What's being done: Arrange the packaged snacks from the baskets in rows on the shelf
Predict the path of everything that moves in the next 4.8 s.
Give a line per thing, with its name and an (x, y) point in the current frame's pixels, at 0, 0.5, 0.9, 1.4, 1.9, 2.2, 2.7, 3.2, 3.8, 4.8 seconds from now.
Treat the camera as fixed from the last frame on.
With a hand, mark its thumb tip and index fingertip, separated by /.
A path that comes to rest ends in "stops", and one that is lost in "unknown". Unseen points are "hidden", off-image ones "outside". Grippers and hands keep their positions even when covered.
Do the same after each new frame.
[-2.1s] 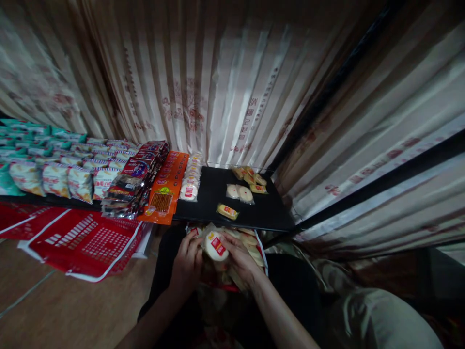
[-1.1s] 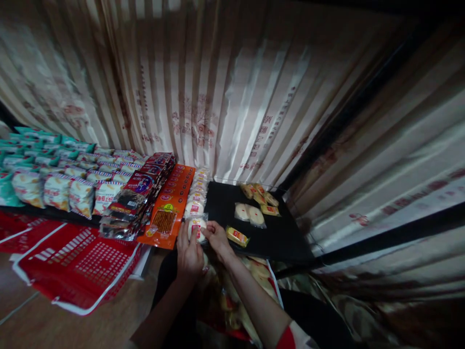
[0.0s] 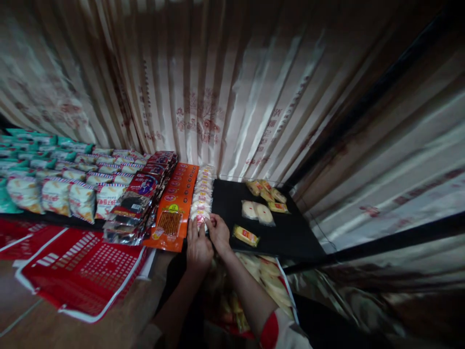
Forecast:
round white rice cracker packet with red label: hidden hidden hidden hidden hidden hidden (226, 280) (231, 284) (234, 280) (209, 248)
left hand: (203, 239)/(204, 222) (203, 240)/(204, 224) (208, 256)/(214, 250) (216, 290)/(220, 276) (209, 289)/(218, 274) (212, 287)/(218, 278) (214, 282)/(221, 285) (237, 283)/(232, 283) (229, 278)/(221, 268) (203, 265)/(200, 245)
right hand: (207, 219)/(208, 218) (225, 253)/(221, 245) (228, 288)/(220, 279) (227, 300)/(216, 298) (229, 300)/(219, 295) (229, 292)/(221, 288) (240, 287)/(233, 280) (239, 298)/(232, 281) (245, 278)/(243, 266) (215, 249)/(216, 248)

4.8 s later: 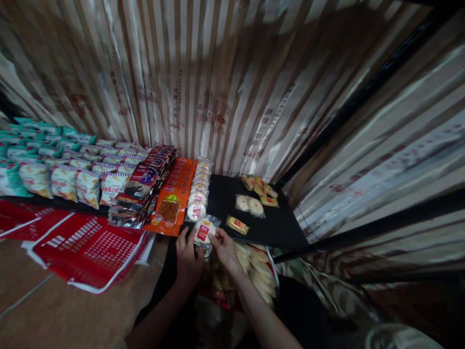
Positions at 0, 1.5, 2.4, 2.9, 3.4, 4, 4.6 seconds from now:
round white rice cracker packet with red label: (203, 233) (197, 211) stops
round white rice cracker packet with red label: (203, 246) (203, 246) (203, 246) (203, 246) (203, 246) (203, 246) (220, 274)
left hand: (198, 247)/(196, 231) (197, 226)/(197, 213) (198, 222)/(198, 210) (198, 220)/(197, 210) (206, 244)/(210, 240) (209, 262)/(211, 259) (215, 271)/(220, 276)
right hand: (209, 234)/(210, 233) (204, 214)/(204, 211) (204, 213)/(206, 208) (205, 215)/(205, 208) (223, 248)/(217, 243) (222, 264)/(214, 260) (229, 264)/(222, 262)

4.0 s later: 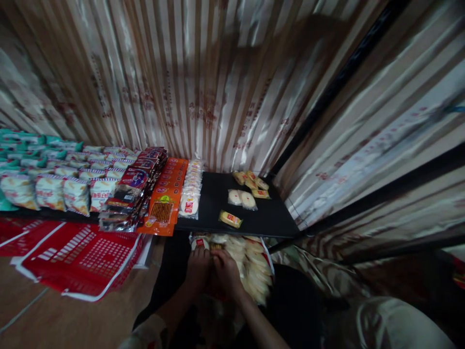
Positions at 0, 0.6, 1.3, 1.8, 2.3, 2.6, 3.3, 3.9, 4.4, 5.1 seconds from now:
round white rice cracker packet with red label: (200, 245) (215, 267) (216, 287) (211, 269) (207, 257) (204, 248) (190, 213) (190, 212) (190, 208) (190, 203)
left hand: (205, 257)/(207, 254) (210, 265)/(215, 269) (214, 275)/(219, 277) (207, 264)/(204, 260) (200, 247)/(200, 247) (199, 239)/(196, 237) (191, 230)/(192, 220) (191, 229)/(192, 217) (192, 224)/(192, 212) (192, 221)/(192, 209)
right hand: (218, 258)/(210, 255) (223, 258)/(217, 256) (214, 283)/(207, 276) (218, 261)/(215, 261) (214, 256)/(211, 255) (211, 248)/(208, 248) (195, 214)/(195, 215) (194, 214)/(197, 212) (193, 210)/(198, 206) (197, 206)/(201, 204)

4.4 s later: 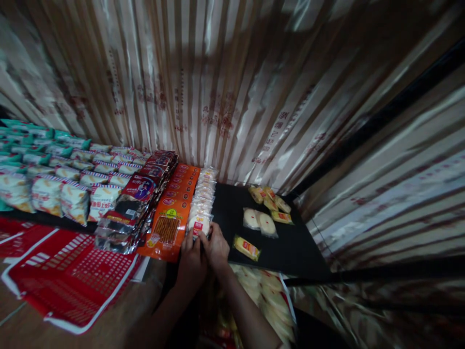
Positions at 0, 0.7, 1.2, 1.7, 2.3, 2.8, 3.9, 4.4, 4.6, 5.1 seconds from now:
round white rice cracker packet with red label: hidden hidden hidden hidden hidden hidden hidden (237, 290) (233, 287) (220, 264)
left hand: (200, 249)/(200, 234) (201, 246)/(202, 230) (205, 234)/(205, 222) (203, 231)/(204, 222) (203, 226)/(205, 218) (209, 228)/(208, 220) (224, 309)/(232, 293) (228, 295)/(231, 291) (222, 285)/(224, 282) (209, 269)/(210, 261)
right hand: (203, 231)/(208, 225) (207, 228)/(211, 223) (212, 194)/(213, 187) (200, 174)/(203, 170) (202, 174)/(203, 171) (225, 194)/(224, 190) (256, 296)/(249, 298) (256, 296)/(248, 289) (249, 286)/(247, 270) (227, 268)/(227, 261)

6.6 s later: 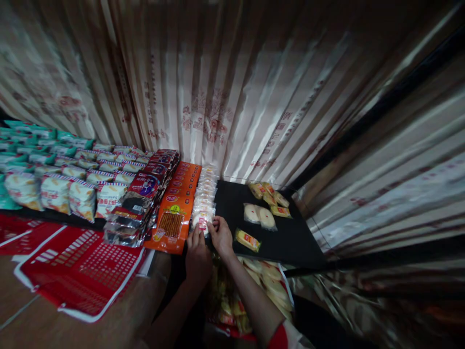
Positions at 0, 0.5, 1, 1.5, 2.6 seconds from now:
left hand: (202, 247)/(204, 230) (217, 265)/(221, 259) (227, 299)/(234, 293) (225, 296)/(232, 286) (203, 260)/(200, 246)
right hand: (210, 223)/(212, 219) (229, 260)/(224, 252) (255, 294)/(248, 287) (263, 288)/(258, 292) (216, 254)/(219, 254)

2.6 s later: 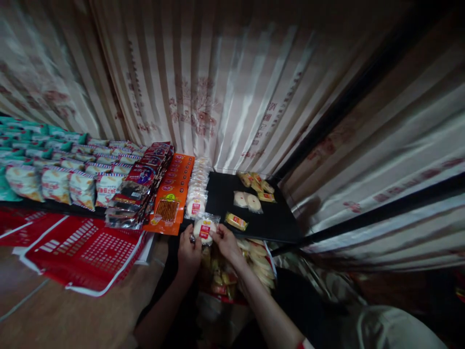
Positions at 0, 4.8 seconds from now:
round white rice cracker packet with red label: (205, 230) (195, 213)
left hand: (197, 237)/(194, 227) (209, 259)/(214, 258)
right hand: (208, 231)/(211, 233) (177, 301)/(179, 298)

